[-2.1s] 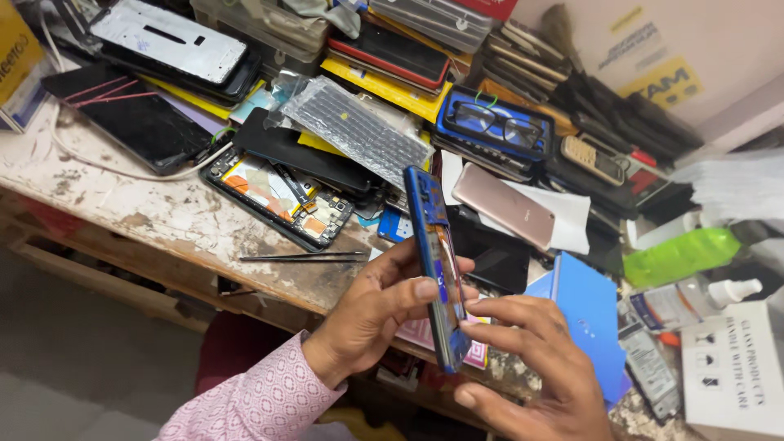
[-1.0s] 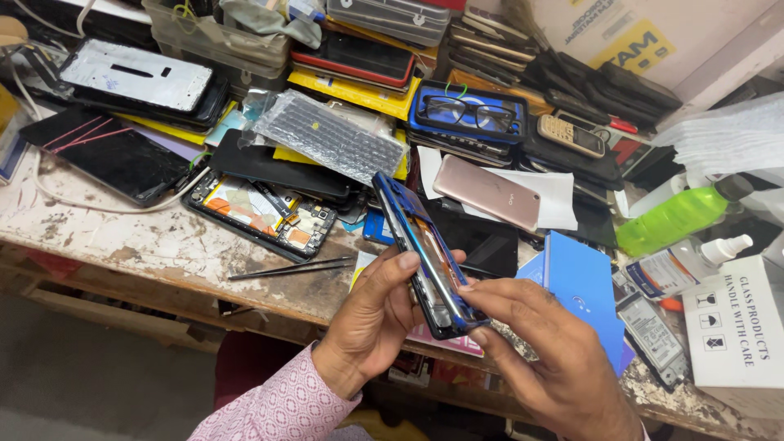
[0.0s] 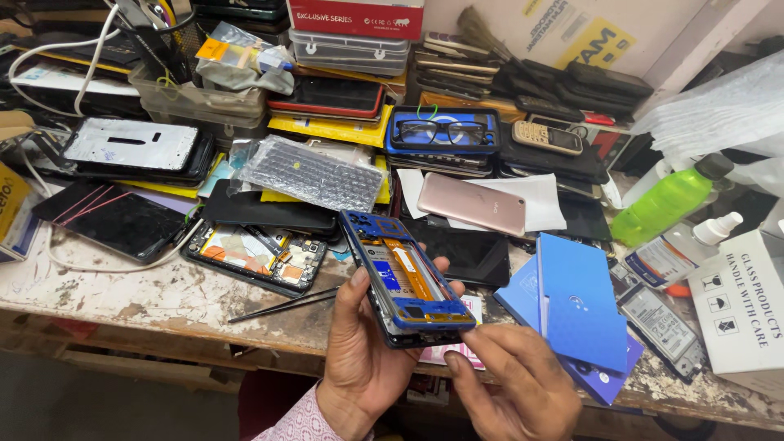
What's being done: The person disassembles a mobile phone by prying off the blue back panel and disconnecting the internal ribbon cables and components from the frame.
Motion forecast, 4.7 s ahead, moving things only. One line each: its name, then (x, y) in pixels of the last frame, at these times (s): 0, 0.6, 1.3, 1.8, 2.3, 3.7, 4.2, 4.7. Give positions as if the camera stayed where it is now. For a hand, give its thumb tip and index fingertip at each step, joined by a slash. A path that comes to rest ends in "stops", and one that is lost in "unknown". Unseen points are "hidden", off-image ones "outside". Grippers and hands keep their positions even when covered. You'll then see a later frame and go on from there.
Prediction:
blue phone back frame: (405, 272) (403, 277) (402, 275) (406, 286) (437, 316) (446, 311) (432, 331) (415, 348)
opened phone body with orange ribbon cable: (398, 279) (398, 285) (399, 283) (402, 293) (428, 323) (437, 319) (429, 336) (414, 353)
left hand: (358, 267)/(414, 246) (358, 281)/(412, 247) (361, 282)/(417, 257) (361, 296)/(419, 267) (403, 320)/(437, 288) (406, 304)/(447, 295) (386, 331)/(447, 305) (368, 370)/(449, 320)
right hand: (447, 352)/(471, 330) (451, 357)/(465, 341) (447, 361)/(466, 354) (444, 375)/(467, 369) (437, 291)/(426, 257) (431, 272)/(421, 246) (427, 298)/(423, 243) (423, 307)/(415, 256)

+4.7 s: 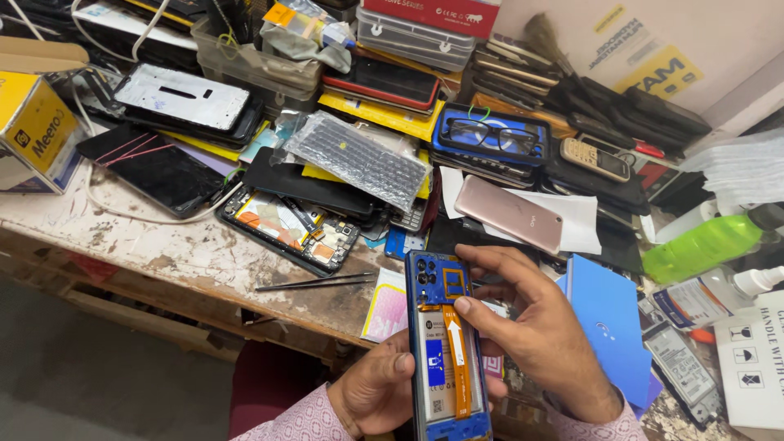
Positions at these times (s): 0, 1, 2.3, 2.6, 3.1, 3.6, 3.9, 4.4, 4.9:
blue phone back frame: (447, 345) (440, 354) (455, 368) (456, 369) (456, 374) (434, 333) (450, 334) (488, 319) (471, 302)
opened phone body with orange ribbon cable: (446, 350) (438, 359) (452, 373) (454, 374) (455, 378) (432, 336) (426, 336) (430, 339) (434, 340)
left hand: (405, 359)/(483, 322) (402, 373)/(471, 338) (424, 399)/(485, 335) (427, 396)/(482, 346) (425, 412)/(485, 339) (427, 348)/(449, 303) (425, 351)/(452, 307) (423, 363)/(448, 308) (435, 384)/(449, 310)
right hand: (460, 305)/(457, 253) (538, 309)/(507, 294) (602, 308)/(533, 301) (581, 389)/(514, 347) (611, 311)/(545, 313) (449, 435)/(459, 394) (476, 431)/(476, 393) (506, 378)/(521, 332) (476, 375)/(458, 299)

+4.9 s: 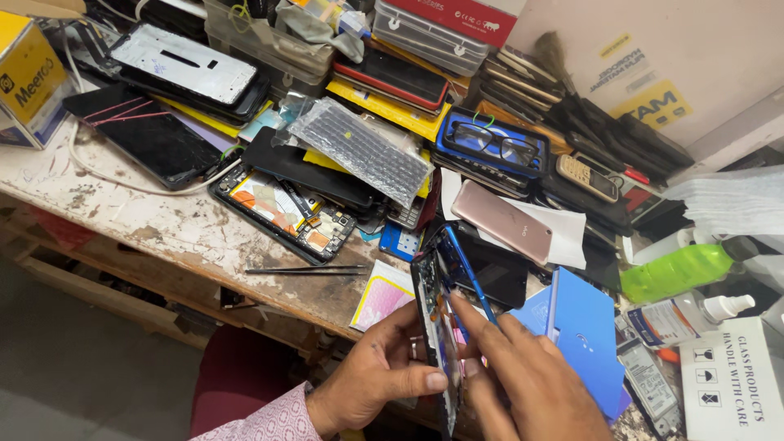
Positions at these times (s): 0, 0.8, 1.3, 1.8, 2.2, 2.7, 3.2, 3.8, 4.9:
blue phone back frame: (475, 304) (473, 301) (481, 297) (482, 297) (481, 303) (484, 299) (485, 297) (484, 298) (493, 293)
left hand: (438, 381)/(452, 309) (440, 380)/(448, 299) (440, 384)/(451, 304) (441, 390)/(454, 305) (443, 391)/(451, 298) (442, 403)/(450, 299) (440, 401)/(453, 308) (441, 404)/(452, 310) (456, 418)/(457, 314)
right hand: (474, 376)/(464, 299) (468, 351)/(448, 299) (472, 350)/(457, 308) (474, 349)/(454, 314) (465, 360)/(450, 314) (461, 347)/(456, 320) (460, 343)/(461, 315) (460, 347)/(450, 322) (462, 341)/(463, 326)

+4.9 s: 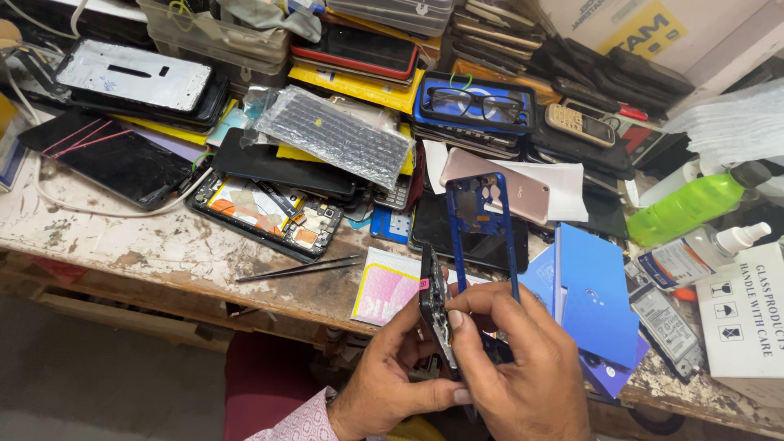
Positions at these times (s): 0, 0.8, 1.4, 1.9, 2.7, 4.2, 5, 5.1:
blue phone back frame: (485, 265) (482, 292) (491, 286) (485, 285) (486, 285) (498, 263) (479, 268) (475, 269)
opened phone body with orange ribbon cable: (442, 328) (437, 329) (442, 330) (433, 325) (432, 328) (433, 338) (461, 354) (461, 354)
left hand: (463, 397)/(453, 290) (457, 396)/(447, 285) (463, 399)/(454, 289) (456, 400)/(451, 298) (461, 404)/(452, 295) (378, 349)/(478, 314) (424, 395)/(481, 363) (429, 395)/(480, 365)
right hand: (459, 319)/(458, 304) (465, 344)/(451, 316) (475, 347)/(463, 325) (476, 347)/(454, 319) (479, 353)/(458, 325) (484, 285)/(477, 252) (478, 323)/(479, 273) (477, 319)/(477, 271)

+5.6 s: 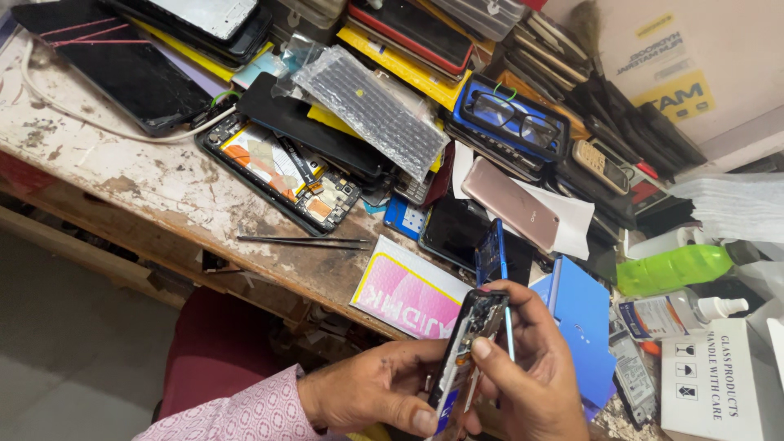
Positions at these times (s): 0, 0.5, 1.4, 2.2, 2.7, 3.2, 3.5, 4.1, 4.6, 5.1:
blue phone back frame: (497, 284) (485, 278) (478, 283) (472, 293) (489, 356) stops
opened phone body with orange ribbon cable: (463, 372) (461, 375) (462, 376) (386, 328) (395, 297) (416, 310) (423, 307) (408, 303) (414, 310) (420, 316)
left hand: (435, 422)/(482, 376) (428, 421)/(487, 379) (429, 431)/(483, 365) (341, 356)/(427, 269) (381, 340)/(420, 237) (408, 370)/(441, 247) (409, 377)/(442, 247) (403, 369)/(429, 240) (412, 380)/(438, 249) (417, 383)/(431, 251)
right hand: (476, 344)/(487, 291) (482, 344)/(484, 289) (480, 351)/(483, 282) (481, 354)/(465, 321) (446, 384)/(478, 329) (415, 405)/(477, 330) (446, 379)/(483, 323) (418, 391)/(465, 313) (413, 392)/(464, 315) (444, 349)/(478, 302)

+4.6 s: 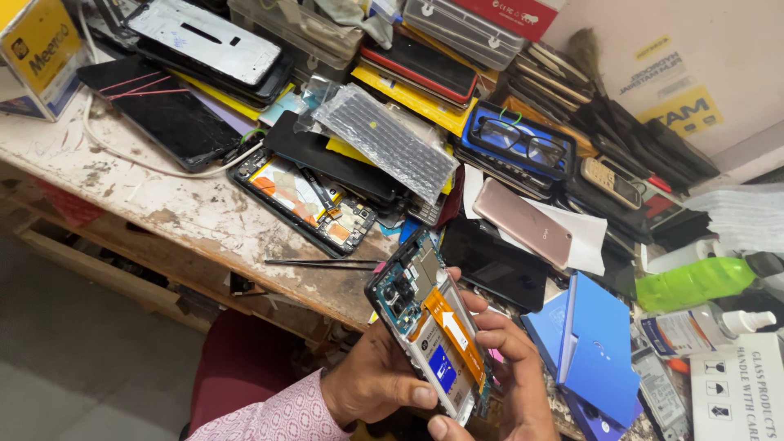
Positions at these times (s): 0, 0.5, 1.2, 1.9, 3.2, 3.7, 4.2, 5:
opened phone body with orange ribbon cable: (431, 330) (438, 335) (443, 337) (442, 340) outside outside stops
left hand: (431, 394)/(453, 272) (436, 398)/(446, 274) (444, 406)/(457, 277) (432, 407)/(450, 295) (443, 434)/(431, 422) (438, 440)/(443, 421) (441, 433)/(446, 417) (438, 432)/(443, 417)
right hand: (432, 411)/(479, 336) (461, 369)/(492, 322) (462, 359)/(457, 315) (459, 364)/(453, 322) outside/(485, 411) outside/(481, 416) outside/(483, 420) outside/(474, 416)

